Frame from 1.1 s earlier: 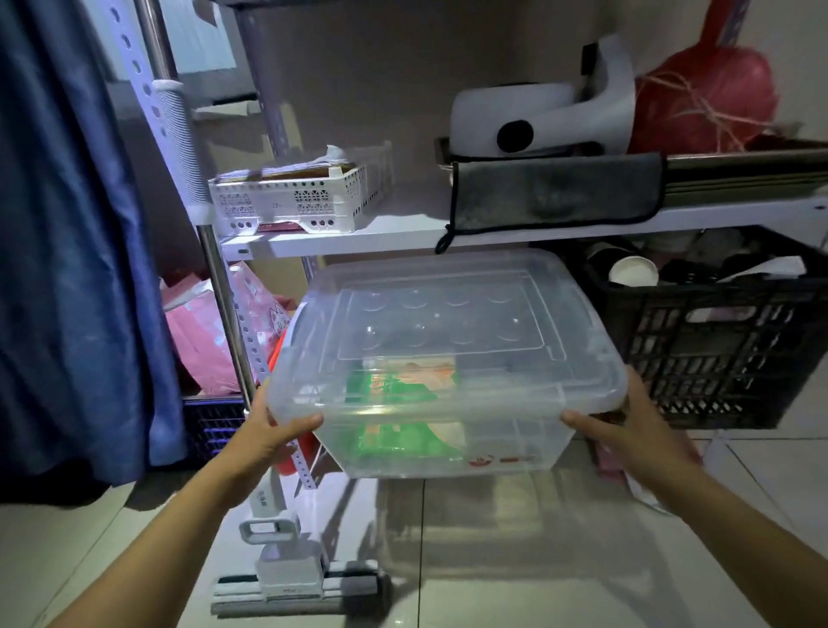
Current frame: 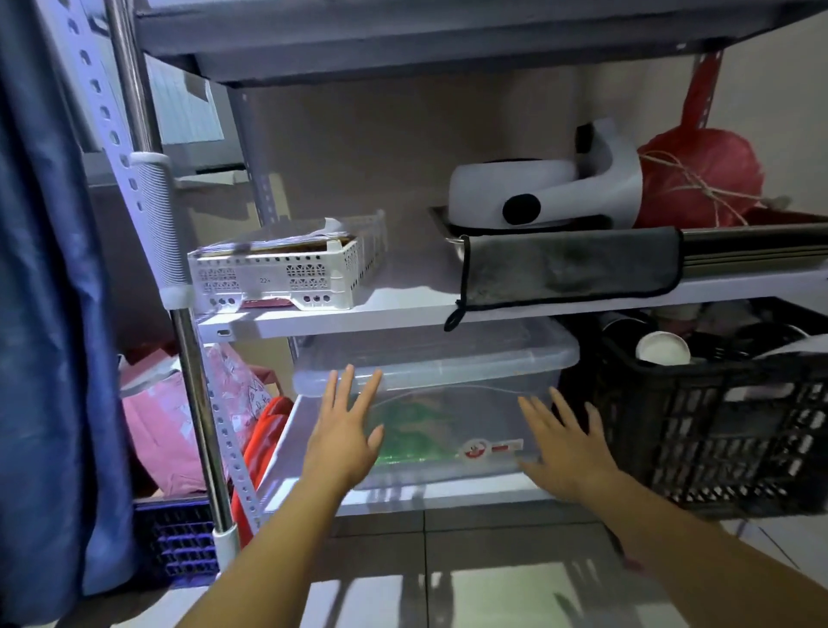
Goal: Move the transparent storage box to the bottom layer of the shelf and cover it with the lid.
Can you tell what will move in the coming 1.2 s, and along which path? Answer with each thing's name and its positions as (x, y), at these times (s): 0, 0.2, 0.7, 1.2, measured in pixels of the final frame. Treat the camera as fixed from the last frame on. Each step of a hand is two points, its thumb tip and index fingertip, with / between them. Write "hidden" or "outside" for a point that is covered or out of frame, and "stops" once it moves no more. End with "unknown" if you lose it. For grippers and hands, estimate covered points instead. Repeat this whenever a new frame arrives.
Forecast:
left hand: (384, 419)/(374, 366) (371, 421)/(370, 362) (363, 408)/(351, 355) (370, 412)/(357, 355)
right hand: (517, 446)/(527, 385) (505, 431)/(511, 372) (489, 386)/(500, 340) (506, 405)/(509, 344)

